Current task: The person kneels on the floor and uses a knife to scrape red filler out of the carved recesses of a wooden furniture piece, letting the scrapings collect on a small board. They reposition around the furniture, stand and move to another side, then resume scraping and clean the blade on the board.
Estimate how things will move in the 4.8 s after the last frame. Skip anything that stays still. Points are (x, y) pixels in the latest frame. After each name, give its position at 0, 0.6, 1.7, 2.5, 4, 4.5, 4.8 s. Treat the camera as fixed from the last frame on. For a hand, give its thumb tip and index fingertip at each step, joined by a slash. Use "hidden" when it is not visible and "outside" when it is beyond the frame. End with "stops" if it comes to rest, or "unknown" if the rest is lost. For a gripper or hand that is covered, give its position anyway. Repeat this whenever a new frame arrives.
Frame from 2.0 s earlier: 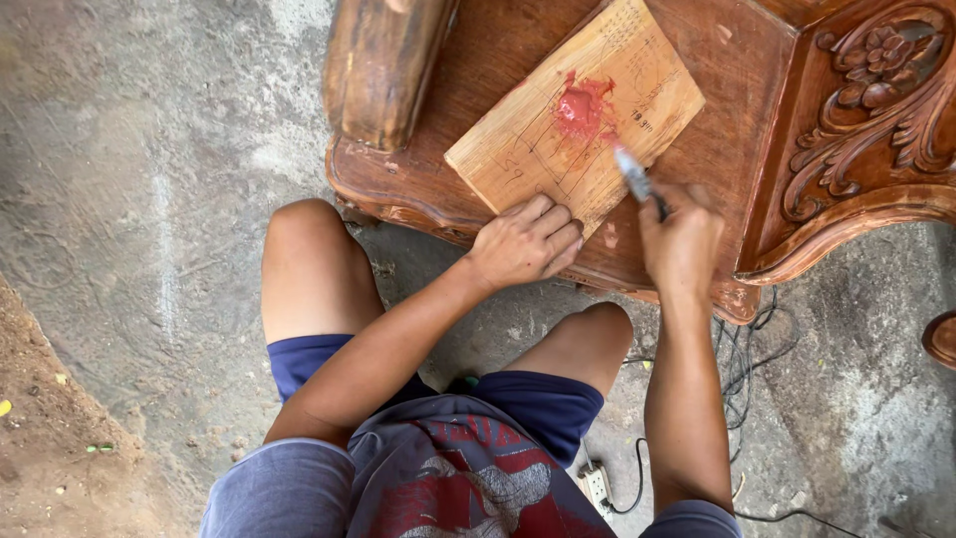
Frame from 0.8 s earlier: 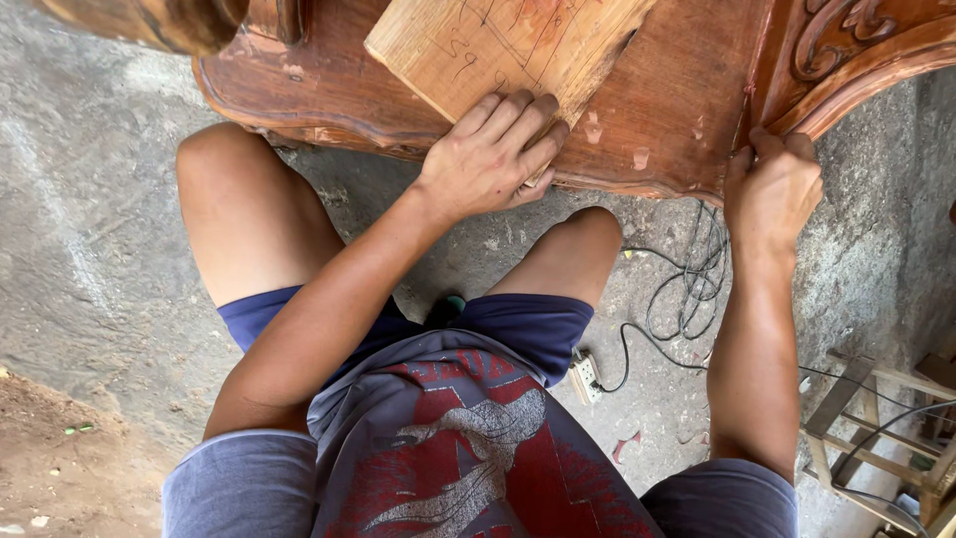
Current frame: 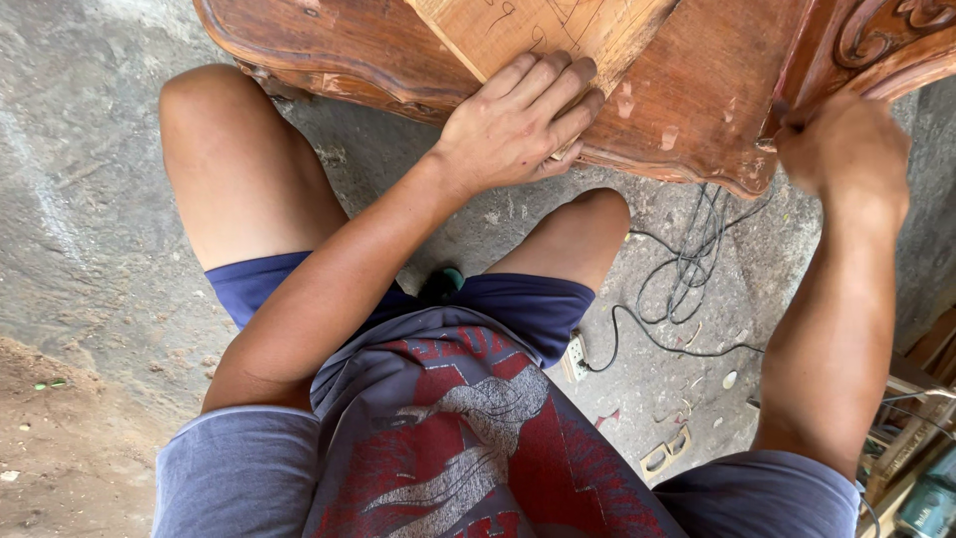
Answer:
metal knife: (786, 120) (772, 111) (741, 184) (802, 128) (846, 37) (856, 31) (851, 49)
right hand: (787, 134)/(809, 132) (764, 134)/(772, 104) (738, 190)/(735, 178) (794, 102)/(799, 88) (830, 54)/(832, 35) (870, 37)/(877, 41) (860, 56)/(873, 57)

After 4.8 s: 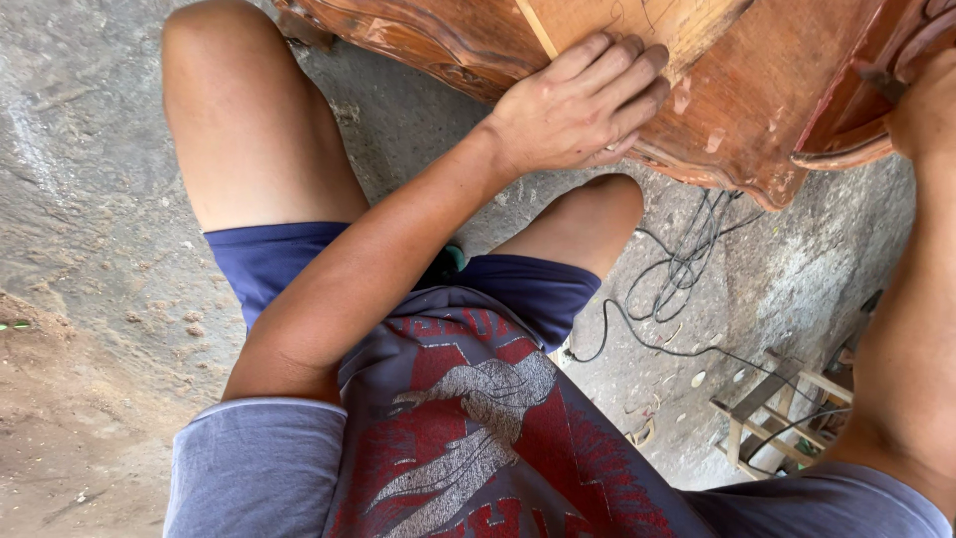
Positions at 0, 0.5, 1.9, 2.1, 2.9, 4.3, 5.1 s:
metal knife: (884, 82) (888, 89) (857, 160) (904, 75) (736, 12) (769, 108) (767, 91)
left hand: (623, 124)/(651, 74) (623, 124)/(653, 73) (625, 125)/(654, 73) (622, 126)/(658, 76) (628, 129)/(666, 78) (744, 120)/(743, 111) (737, 104)/(760, 87)
right hand: (892, 90)/(904, 93) (918, 108)/(916, 108) (883, 186)/(876, 169) (904, 95)/(907, 103) (747, 60)/(744, 28) (628, 189)/(654, 179) (597, 154)/(612, 141)

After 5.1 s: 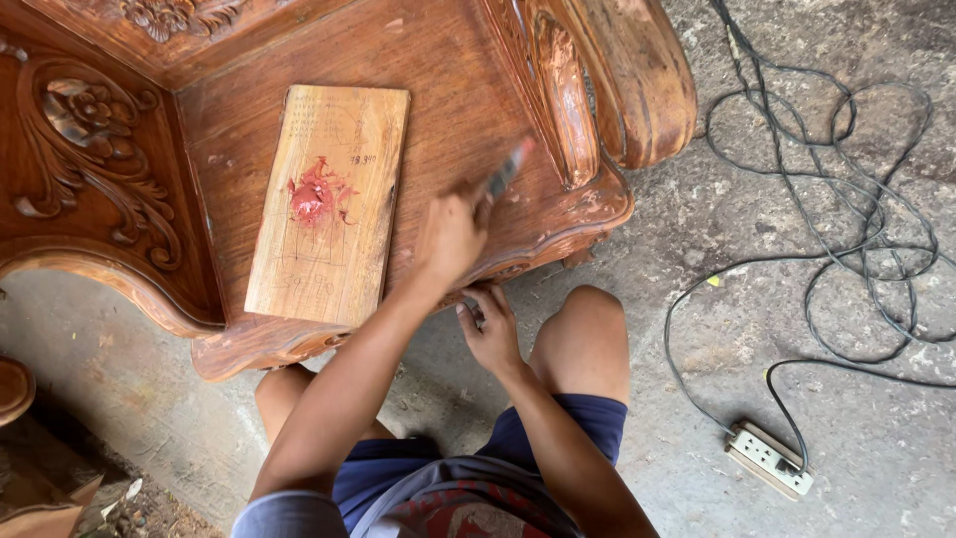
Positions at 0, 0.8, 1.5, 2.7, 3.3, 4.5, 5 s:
metal knife: (497, 181) (519, 205) (433, 329) (446, 325) (435, 308) (480, 355) (532, 329)
small wooden board with red filler: (329, 205) (329, 205) (329, 205) (329, 205) (329, 205) (317, 204) (361, 191)
left hand: (482, 209)/(493, 183) (512, 215)/(517, 192) (430, 347)/(427, 338) (349, 301)/(346, 293) (348, 297)/(349, 288) (317, 289)/(305, 276) (290, 233)/(304, 227)
right hand: (459, 306)/(463, 290) (459, 306)/(464, 290) (432, 366)/(431, 346) (440, 335)/(435, 335) (432, 323)/(420, 308) (482, 365)/(471, 358) (528, 339)/(523, 326)

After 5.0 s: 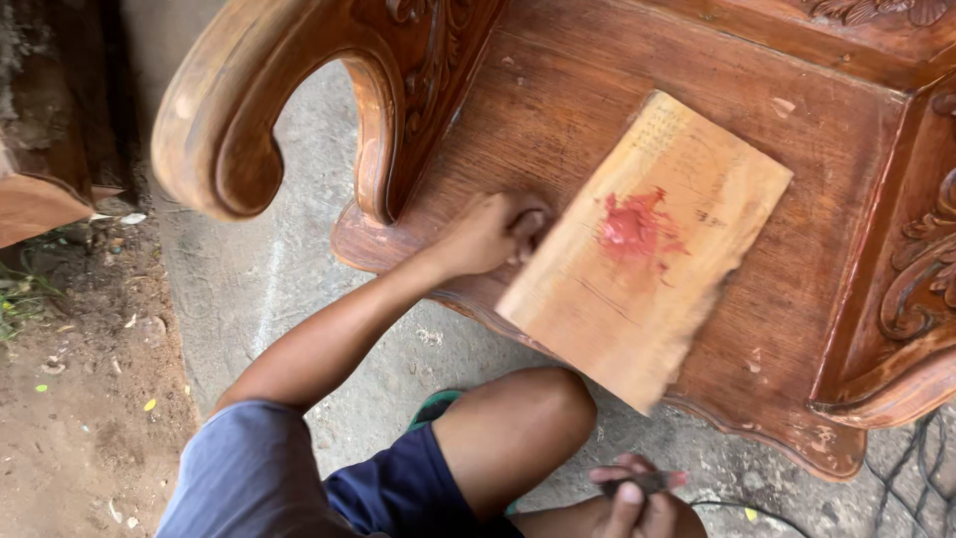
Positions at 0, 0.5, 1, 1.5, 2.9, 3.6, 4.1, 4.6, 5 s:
metal knife: (642, 483) (624, 458) (730, 458) (689, 331) outside outside outside outside outside
small wooden board with red filler: (645, 251) (655, 256) (701, 272) stops
left hand: (538, 218)/(549, 220) (672, 108)/(660, 96) (708, 136)/(688, 130) (710, 141)/(686, 130) (710, 125)/(684, 118) stops
right hand: (632, 488)/(632, 468) (618, 470)/(626, 453) (716, 465)/(734, 456) (698, 368)/(702, 336) outside outside outside outside (952, 34)/outside

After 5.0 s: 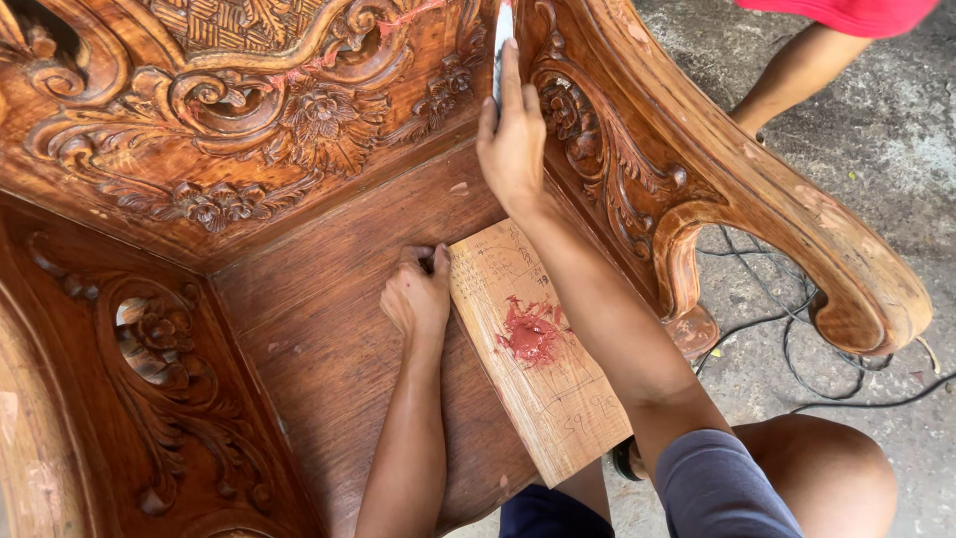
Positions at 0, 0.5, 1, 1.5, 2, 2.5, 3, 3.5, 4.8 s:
metal knife: (502, 48) (505, 48) (510, 34) (513, 81) (517, 51) (521, 26) (525, 25) (529, 25) (533, 27)
right hand: (496, 104)/(518, 48) (488, 98)/(511, 48) (506, 71)/(527, 9) (519, 135)/(525, 82) (523, 110)/(528, 53) (521, 76)/(534, 18) (530, 49)/outside (531, 55)/outside (544, 73)/(542, 19)

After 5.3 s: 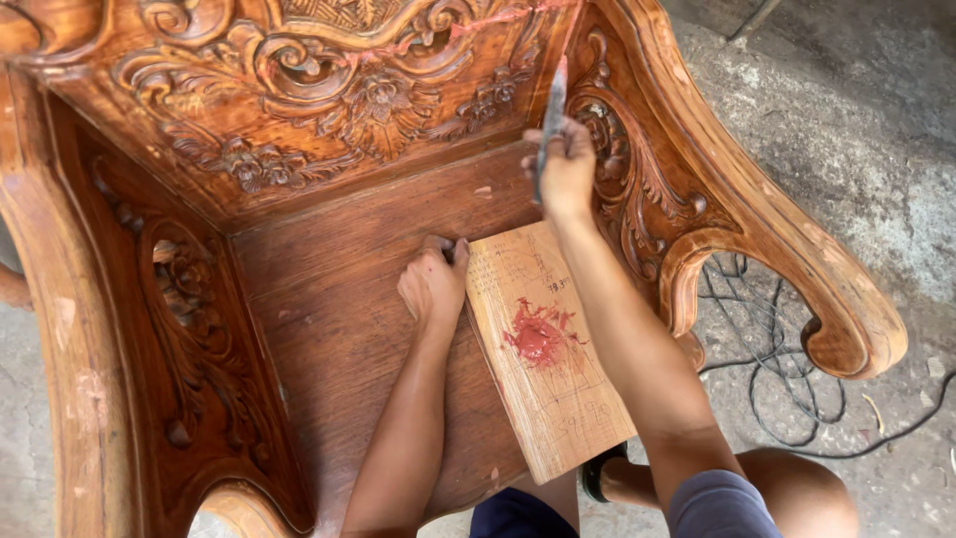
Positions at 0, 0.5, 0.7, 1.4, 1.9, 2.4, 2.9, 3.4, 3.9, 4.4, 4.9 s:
metal knife: (550, 126) (507, 92) (506, 69) (513, 80) (511, 67) (540, 78) (536, 68) (465, 198) (492, 173) (558, 199) (561, 204)
right hand: (551, 137)/(547, 121) (520, 85)/(509, 81) (522, 64)/(512, 60) (525, 72)/(509, 68) (523, 56)/(510, 51) (536, 82)/(545, 70) (551, 89)/(568, 41) (485, 186)/(472, 173) (505, 186)/(495, 176) (571, 222)/(572, 198) (571, 227)/(570, 203)

